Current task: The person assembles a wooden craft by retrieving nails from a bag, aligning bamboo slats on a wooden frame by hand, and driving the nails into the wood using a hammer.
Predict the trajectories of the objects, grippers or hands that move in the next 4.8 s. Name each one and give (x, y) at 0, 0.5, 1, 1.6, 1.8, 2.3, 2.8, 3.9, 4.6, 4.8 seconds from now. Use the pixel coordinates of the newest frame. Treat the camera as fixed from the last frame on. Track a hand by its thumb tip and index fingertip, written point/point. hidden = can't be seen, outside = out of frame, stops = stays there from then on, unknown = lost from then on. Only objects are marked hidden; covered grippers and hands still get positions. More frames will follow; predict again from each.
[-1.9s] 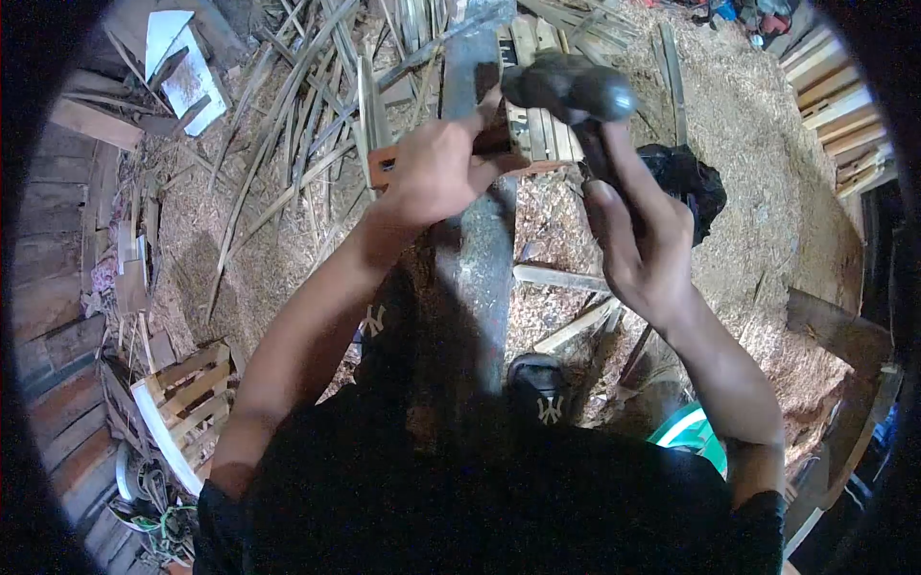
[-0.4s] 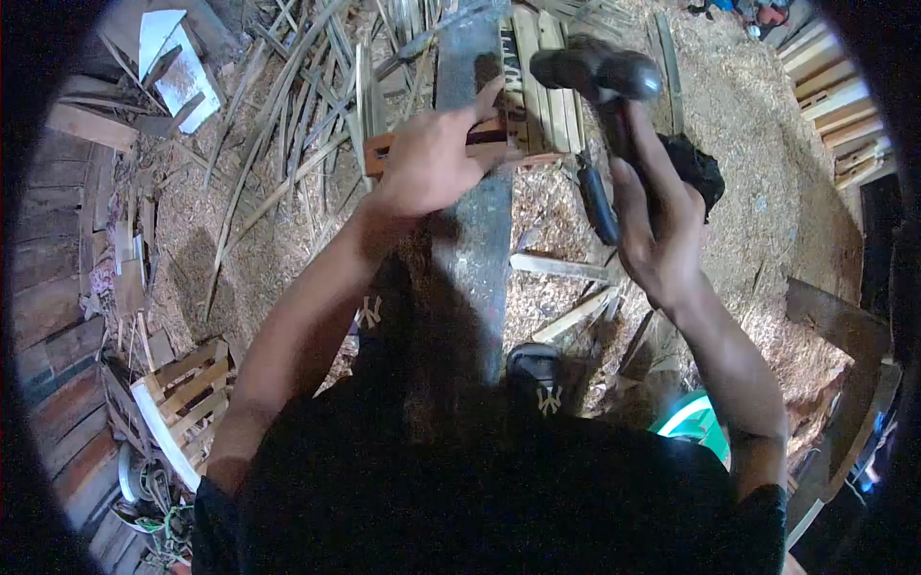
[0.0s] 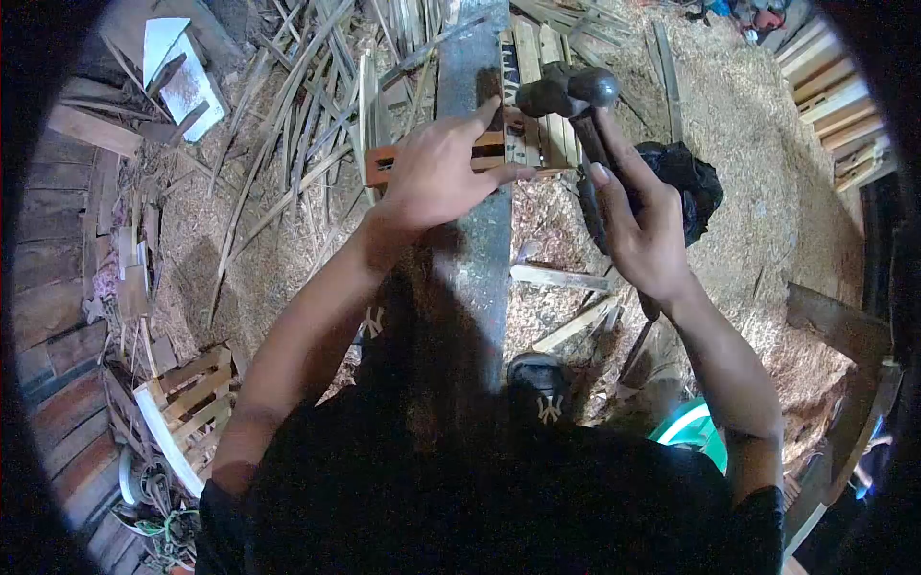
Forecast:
ball-peen hammer: (591, 147) (598, 158) (597, 165) (597, 161) (601, 160) (602, 162) (597, 159) (595, 159) (623, 187) (619, 203)
left hand: (527, 172)/(493, 115) (518, 165)/(496, 124) (512, 167)/(493, 127) (524, 98)/(508, 100) (524, 95)/(510, 101) (522, 75)/(514, 79) (519, 73)/(509, 76) (515, 73)/(497, 82) (506, 145)/(499, 130) (500, 143)/(497, 130)
right hand: (595, 174)/(592, 113) (603, 180)/(602, 130) (595, 185)/(598, 137) (597, 178)/(604, 134) (602, 176)/(608, 130) (602, 180)/(606, 137) (596, 175)/(604, 134) (596, 175)/(606, 134) (634, 162)/(627, 139) (625, 171)/(619, 156)

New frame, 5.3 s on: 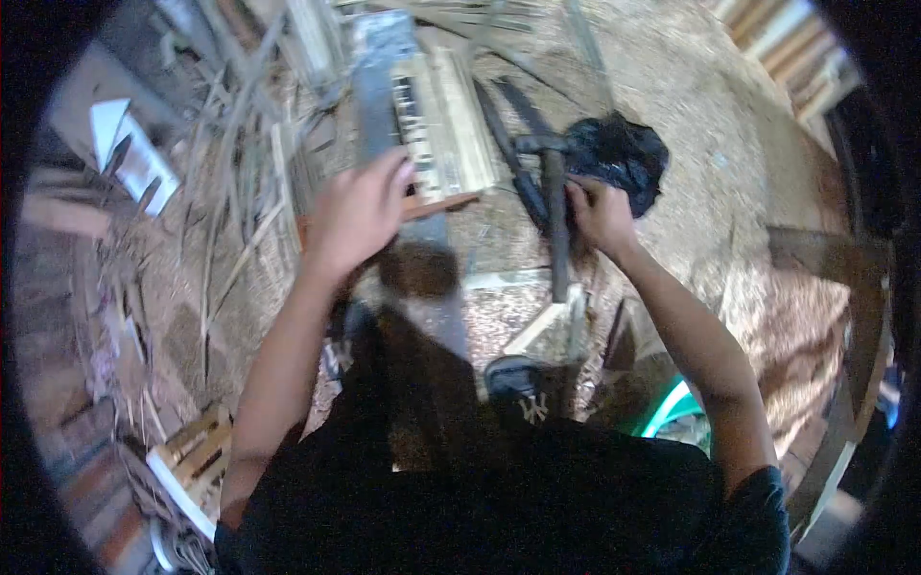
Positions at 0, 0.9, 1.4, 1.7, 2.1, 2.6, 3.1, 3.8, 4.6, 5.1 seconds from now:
ball-peen hammer: (555, 194) (494, 282) stops
wooden frame with bamboo slats: (403, 155) (419, 145) (414, 149) (415, 148) (417, 148) (400, 156) (387, 167) stops
small metal nail: hidden hidden (636, 172) (643, 175) (641, 176) (631, 148) (567, 150) (422, 170) (424, 181) (425, 186)
left hand: (403, 169)/(400, 156) (403, 157)/(391, 147) (407, 162)/(395, 157) (409, 162)/(395, 156) (408, 161)/(397, 152) (406, 158)/(396, 124) (388, 158)/(386, 127) (410, 177)/(403, 145) stops
right hand: (570, 186)/(571, 180) (615, 162)/(625, 160) (642, 164)/(633, 163) (650, 169)/(642, 167) (646, 167)/(640, 163) (633, 145)/(631, 136) (477, 160)/(456, 123) (442, 174)/(429, 159) (441, 187)/(442, 175) (445, 197)/(440, 183)

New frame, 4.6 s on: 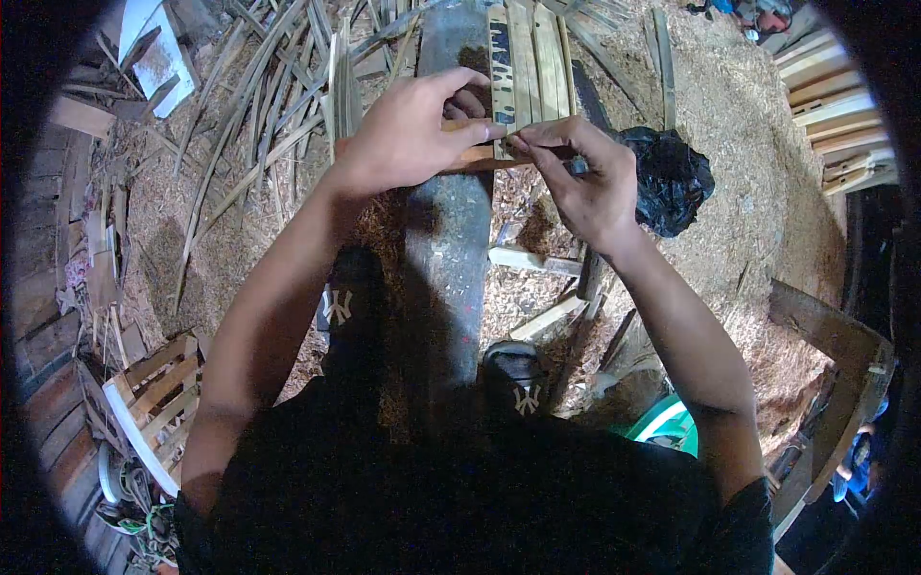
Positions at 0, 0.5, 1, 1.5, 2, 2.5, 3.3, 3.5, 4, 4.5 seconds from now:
ball-peen hammer: (590, 262) (590, 262) (590, 262) (590, 262) (590, 262) (590, 262) (590, 262) (590, 262) (606, 190) (626, 191)
left hand: (486, 132)/(484, 89) (491, 131)/(490, 91) (488, 119)/(489, 90) (480, 103)/(482, 81) (483, 140)/(493, 126) (490, 152)/(496, 135) (499, 151)/(494, 142) (509, 152)/(498, 143) (517, 159)/(501, 148) (517, 154)/(500, 147)
right hand: (524, 151)/(530, 138) (525, 162)/(531, 146) (525, 164)/(528, 147) (527, 163)/(523, 146) (532, 172)/(520, 147) (529, 167)/(523, 146) (518, 164)/(527, 150) (561, 140)/(571, 124) (594, 196)/(613, 217) (619, 183)/(609, 185)

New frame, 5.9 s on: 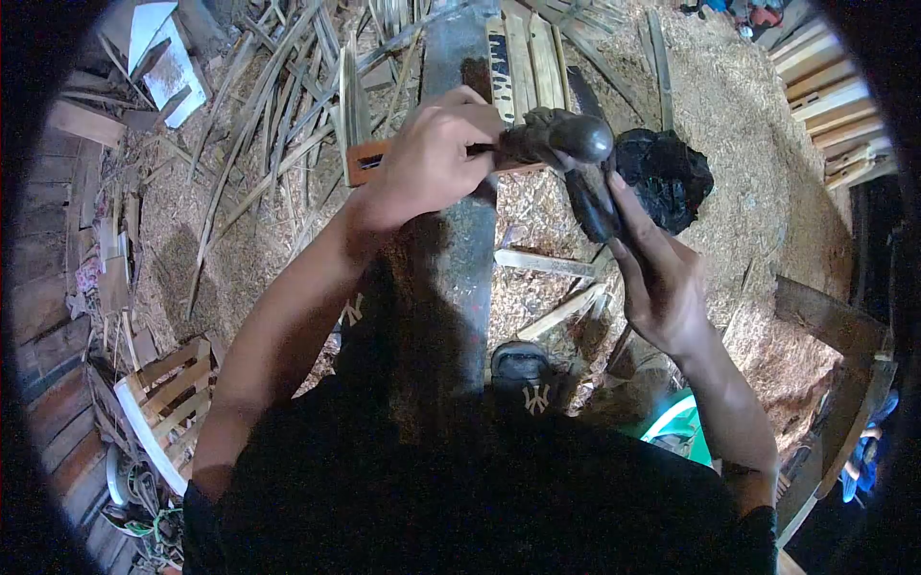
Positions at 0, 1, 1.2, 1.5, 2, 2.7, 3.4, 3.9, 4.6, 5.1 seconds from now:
ball-peen hammer: (593, 190) (613, 183) (605, 188) (596, 188) (626, 189) (626, 193) (624, 190) (583, 191) (580, 191) (617, 167)
left hand: (490, 149)/(488, 141) (499, 168)/(495, 143) (502, 166)/(503, 135) (486, 153)/(503, 131) (490, 153)/(502, 143) (481, 153)/(492, 137) (493, 164)/(504, 124) stops
right hand: (625, 242)/(626, 171) (628, 241)/(632, 171) (622, 246)/(624, 175) (621, 244)/(622, 176) (624, 242)/(636, 175) (628, 248)/(641, 184) (627, 254)/(635, 184) (611, 247)/(606, 180) (608, 245)/(602, 180) (628, 229)/(639, 158)

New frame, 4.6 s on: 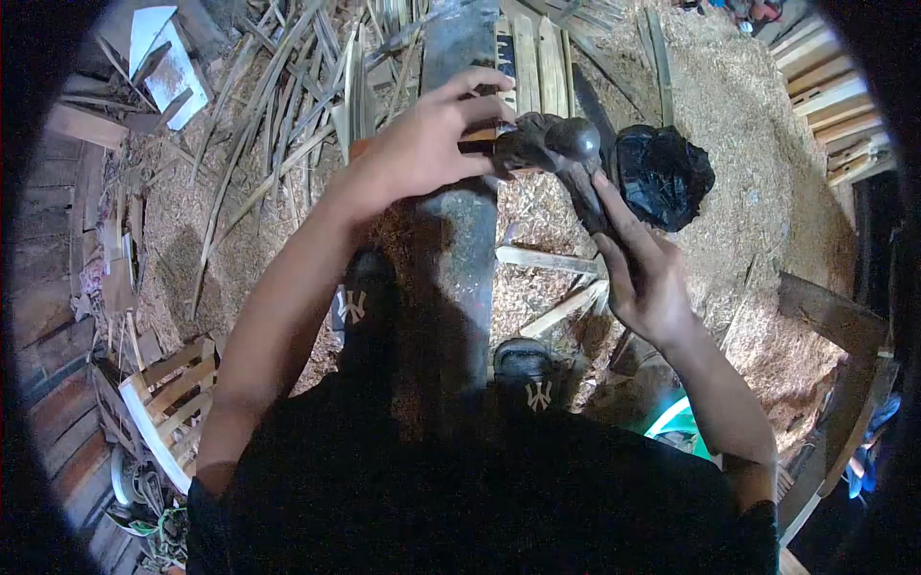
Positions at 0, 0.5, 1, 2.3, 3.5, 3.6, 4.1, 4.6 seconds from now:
ball-peen hammer: (578, 187) (612, 162) (645, 176) (592, 170) (586, 179) (613, 178) (645, 224) (639, 235)
left hand: (494, 166)/(505, 119) (490, 161)/(503, 119) (489, 159)/(508, 115) (495, 153)/(517, 106) (499, 167)/(519, 95) (504, 151)/(517, 80) (514, 63)/(503, 70) (511, 37)/(514, 47)
right hand: (607, 240)/(599, 176) (626, 224)/(635, 152) (631, 236)/(647, 171) (615, 227)/(612, 159) (606, 227)/(600, 160) (619, 231)/(624, 172) (645, 223)/(640, 234) (646, 178)/(663, 193)

